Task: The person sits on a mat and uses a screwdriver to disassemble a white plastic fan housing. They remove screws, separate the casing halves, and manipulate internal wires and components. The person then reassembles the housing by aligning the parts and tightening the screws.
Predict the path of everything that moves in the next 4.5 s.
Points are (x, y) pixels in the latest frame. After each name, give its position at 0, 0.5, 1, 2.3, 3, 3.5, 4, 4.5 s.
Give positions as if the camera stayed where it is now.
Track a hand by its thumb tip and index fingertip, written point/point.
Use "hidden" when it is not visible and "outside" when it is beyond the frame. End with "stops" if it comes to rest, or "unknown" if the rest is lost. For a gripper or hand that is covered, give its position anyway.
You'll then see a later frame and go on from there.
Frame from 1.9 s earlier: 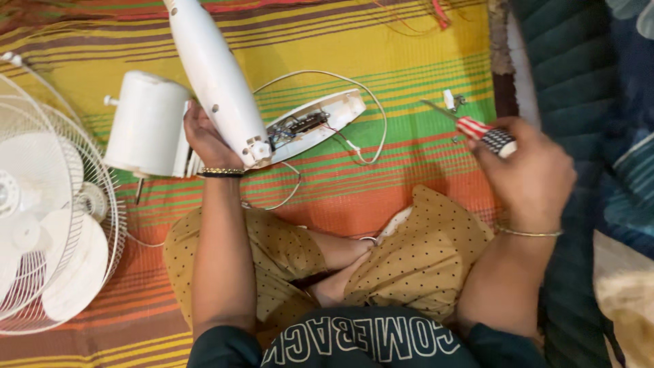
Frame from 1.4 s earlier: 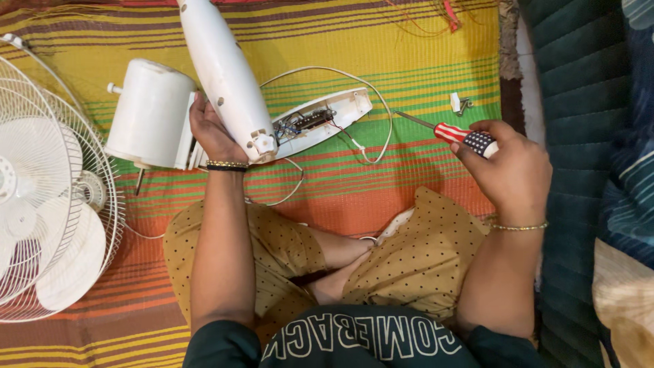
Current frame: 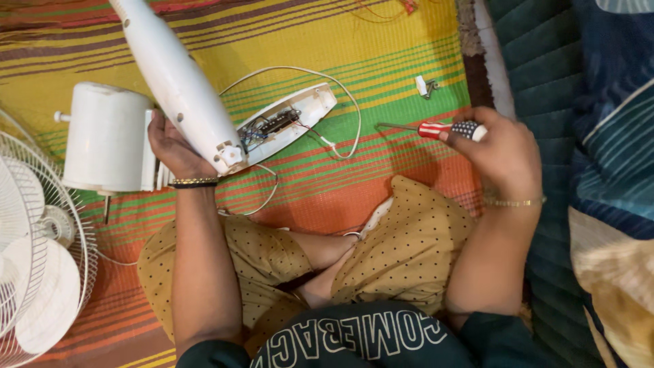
screwdriver with stars-and-stripes handle: (435, 130) (458, 109) (447, 107) (465, 82) (477, 68) (463, 69) (444, 99) (436, 122)
empty white housing cover half: (182, 87) (196, 85) (204, 69) outside stops
left hand: (151, 114)/(177, 89) (175, 109)/(191, 92) (189, 66)/(197, 61) (337, 83)/(335, 84) (422, 118)/(417, 114) (396, 133)/(405, 127) (310, 138)/(304, 127) (435, 328)/(433, 306)
right hand: (442, 136)/(462, 122) (466, 123)/(475, 104) (456, 120)/(465, 101) (480, 92)/(486, 75) (486, 83)/(501, 66) (471, 82)/(486, 65) (450, 113)/(458, 101) (436, 137)/(462, 121)

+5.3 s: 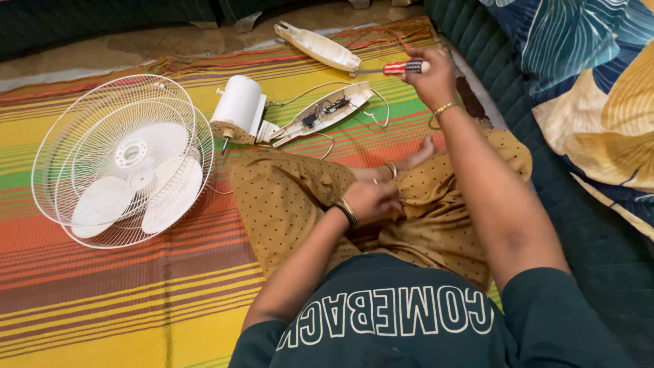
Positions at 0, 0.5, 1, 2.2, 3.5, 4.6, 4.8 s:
screwdriver with stars-and-stripes handle: (394, 68) (340, 98) (395, 59) (381, 71) (342, 83) stops
white housing half with wiring: (325, 111) (325, 111) (325, 111) (333, 93) (338, 99) stops
left hand: (396, 203)/(394, 195) (283, 124)/(283, 126) (275, 140)/(283, 150) (288, 137)/(288, 136) (296, 139)/(297, 137) stops
right hand: (403, 77)/(410, 54) (342, 95)/(341, 80) (403, 54)/(410, 51) (386, 69)/(393, 59) (345, 87)/(349, 76) (341, 90)/(344, 80) (340, 89)/(345, 79)

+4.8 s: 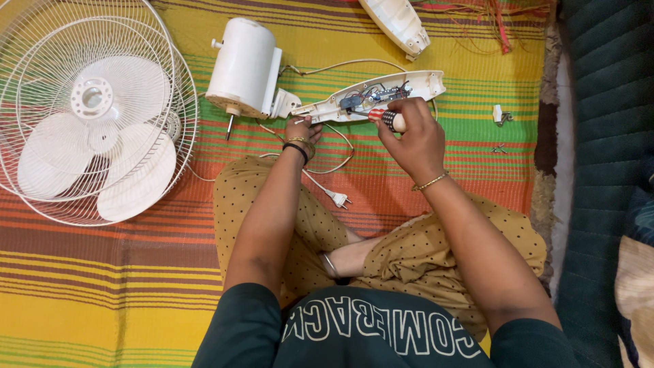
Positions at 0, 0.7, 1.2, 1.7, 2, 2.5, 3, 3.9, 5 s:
screwdriver with stars-and-stripes handle: (378, 116) (382, 114) (380, 111) (379, 110) (379, 111) (379, 111) (381, 114) (380, 116) (362, 120)
left hand: (310, 117)/(306, 117) (333, 131)/(325, 94) (329, 126)/(320, 90) (329, 126)/(321, 90) (330, 125)/(321, 90) (330, 126)/(325, 96) (331, 127)/(325, 98) stops
right hand: (379, 122)/(392, 110) (374, 117)/(400, 107) (374, 114)/(398, 104) (374, 114)/(397, 105) (375, 112)/(398, 104) (377, 113)/(400, 105) (383, 112)/(403, 106) (380, 115)/(400, 111) (360, 141)/(357, 124)

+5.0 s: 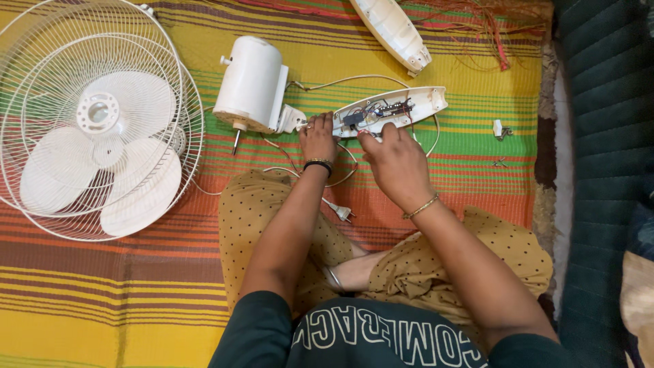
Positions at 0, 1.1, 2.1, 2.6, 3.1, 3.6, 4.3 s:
left hand: (336, 139)/(329, 112) (366, 138)/(368, 125) (365, 139)/(367, 118) (367, 139)/(367, 121) (363, 142)/(367, 118) (370, 138)/(365, 123) (367, 128)/(357, 119)
right hand: (366, 154)/(363, 138) (364, 130)/(384, 113) (365, 134)/(373, 120) (363, 134)/(380, 108) (385, 139)/(364, 135) (366, 121)/(369, 108) (349, 140)/(371, 107)

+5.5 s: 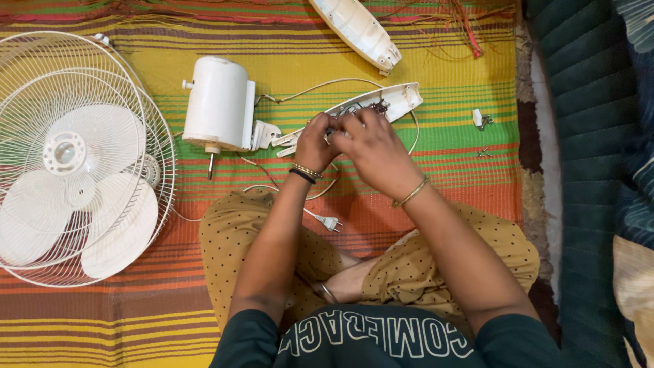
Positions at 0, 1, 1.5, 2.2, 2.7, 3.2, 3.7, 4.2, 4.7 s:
screwdriver with stars-and-stripes handle: (333, 136) (341, 136) (340, 134) (340, 140) (342, 135) (346, 131) (342, 137) (344, 133) (347, 131)
left hand: (345, 141)/(336, 127) (336, 141)/(340, 124) (343, 147)/(345, 123) (342, 148)/(346, 124) (346, 148)/(346, 123) (348, 138)/(339, 125) (344, 147)/(339, 129) (348, 146)/(345, 125) (331, 147)/(326, 126)
right hand: (347, 148)/(333, 132) (337, 150)/(354, 114) (358, 148)/(340, 140) (349, 155)/(347, 123) (354, 147)/(352, 129) (339, 142)/(369, 121) (353, 156)/(343, 127) (354, 152)/(345, 130) (367, 146)/(354, 145)

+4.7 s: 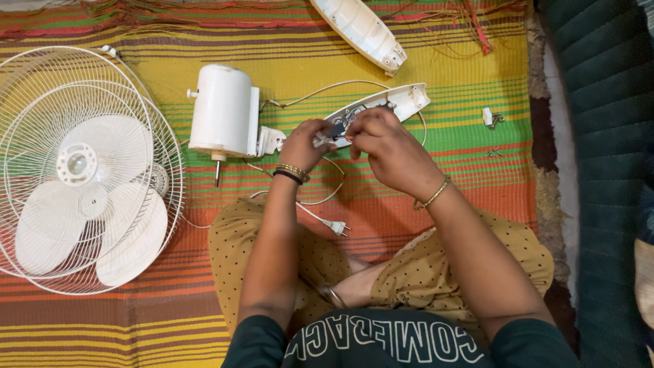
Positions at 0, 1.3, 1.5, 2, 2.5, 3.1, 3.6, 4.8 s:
screwdriver with stars-and-stripes handle: (349, 134) (355, 137) (367, 137) (401, 167) (403, 177) (402, 176) (402, 174) (408, 169)
left hand: (335, 148)/(329, 126) (333, 146)/(328, 138) (333, 146)/(329, 138) (330, 137)/(330, 135) (338, 135)/(334, 128) (328, 137)/(336, 132) (330, 135)/(334, 130) (345, 117)/(346, 106)
right hand: (371, 149)/(357, 149) (380, 153)/(376, 157) (392, 152)/(388, 154) (405, 161)/(404, 158) (405, 167)/(403, 164) (402, 163)/(400, 159) (402, 164)/(401, 159) (411, 156)/(412, 150)

